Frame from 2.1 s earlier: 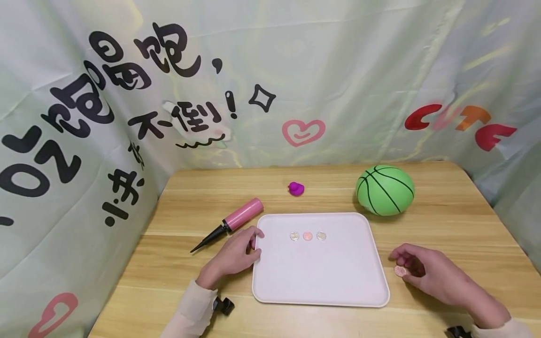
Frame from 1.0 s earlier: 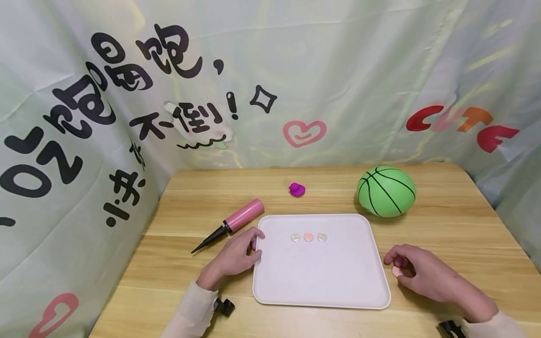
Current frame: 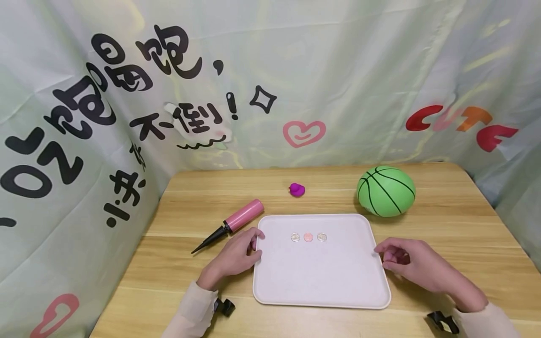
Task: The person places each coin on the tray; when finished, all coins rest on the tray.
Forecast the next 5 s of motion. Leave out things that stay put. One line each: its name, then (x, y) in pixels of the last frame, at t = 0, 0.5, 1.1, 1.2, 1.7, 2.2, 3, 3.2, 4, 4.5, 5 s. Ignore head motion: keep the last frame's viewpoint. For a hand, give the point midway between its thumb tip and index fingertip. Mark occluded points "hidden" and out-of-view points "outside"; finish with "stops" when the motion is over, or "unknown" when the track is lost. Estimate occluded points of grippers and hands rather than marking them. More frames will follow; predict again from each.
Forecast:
copper-pink coin: (386, 257) (363, 249) hidden hidden hidden hidden (296, 250) stops
right hand: (385, 261) (362, 253) (334, 250) (331, 250) (319, 249) (304, 247) (299, 242) (302, 242) (322, 240) (352, 247) (395, 256)

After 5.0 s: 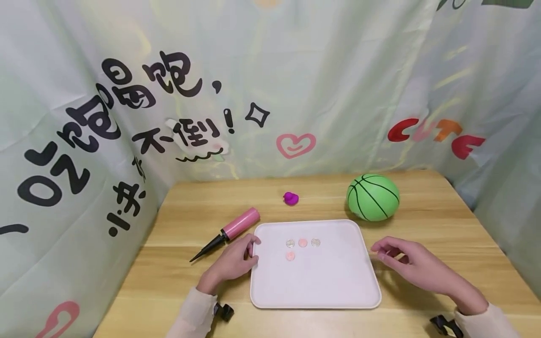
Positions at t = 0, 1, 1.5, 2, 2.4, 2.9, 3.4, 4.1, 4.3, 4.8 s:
copper-pink coin: hidden hidden (416, 280) (416, 279) (418, 279) (418, 279) (419, 279) (421, 277) (422, 273) (391, 251)
right hand: (381, 255) (409, 276) (415, 275) (417, 273) (416, 276) (418, 276) (417, 275) (417, 275) (418, 272) (388, 253)

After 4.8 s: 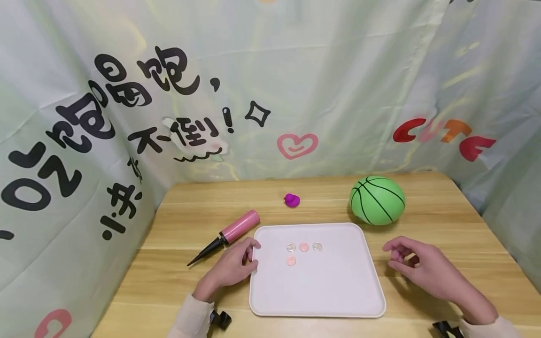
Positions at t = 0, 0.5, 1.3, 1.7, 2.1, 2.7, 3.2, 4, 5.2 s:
copper-pink coin: (396, 257) (359, 245) hidden hidden hidden (305, 261) stops
right hand: (393, 259) (357, 248) (321, 251) (311, 254) (306, 259) (307, 256) (324, 251) (368, 250) (408, 276)

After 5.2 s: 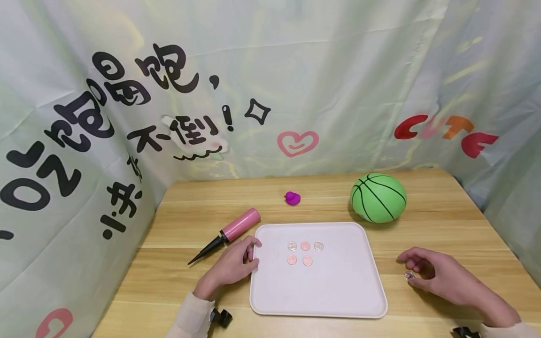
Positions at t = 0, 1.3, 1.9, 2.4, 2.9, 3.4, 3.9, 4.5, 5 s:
silver coin: (410, 276) (413, 274) (413, 273) (413, 271) (411, 272) (410, 272) (406, 270) (400, 274) (398, 273)

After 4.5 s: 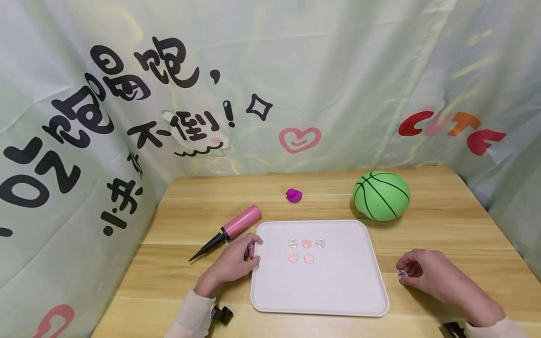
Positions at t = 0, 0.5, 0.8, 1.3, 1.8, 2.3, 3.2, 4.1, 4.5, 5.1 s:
silver coin: (402, 273) (401, 272) (399, 272) (398, 275) (386, 272) (376, 261) (336, 253) (323, 256) stops
right hand: (405, 277) (407, 274) (407, 276) (407, 279) (394, 276) (383, 260) (341, 251) (326, 252) (326, 249) (333, 255)

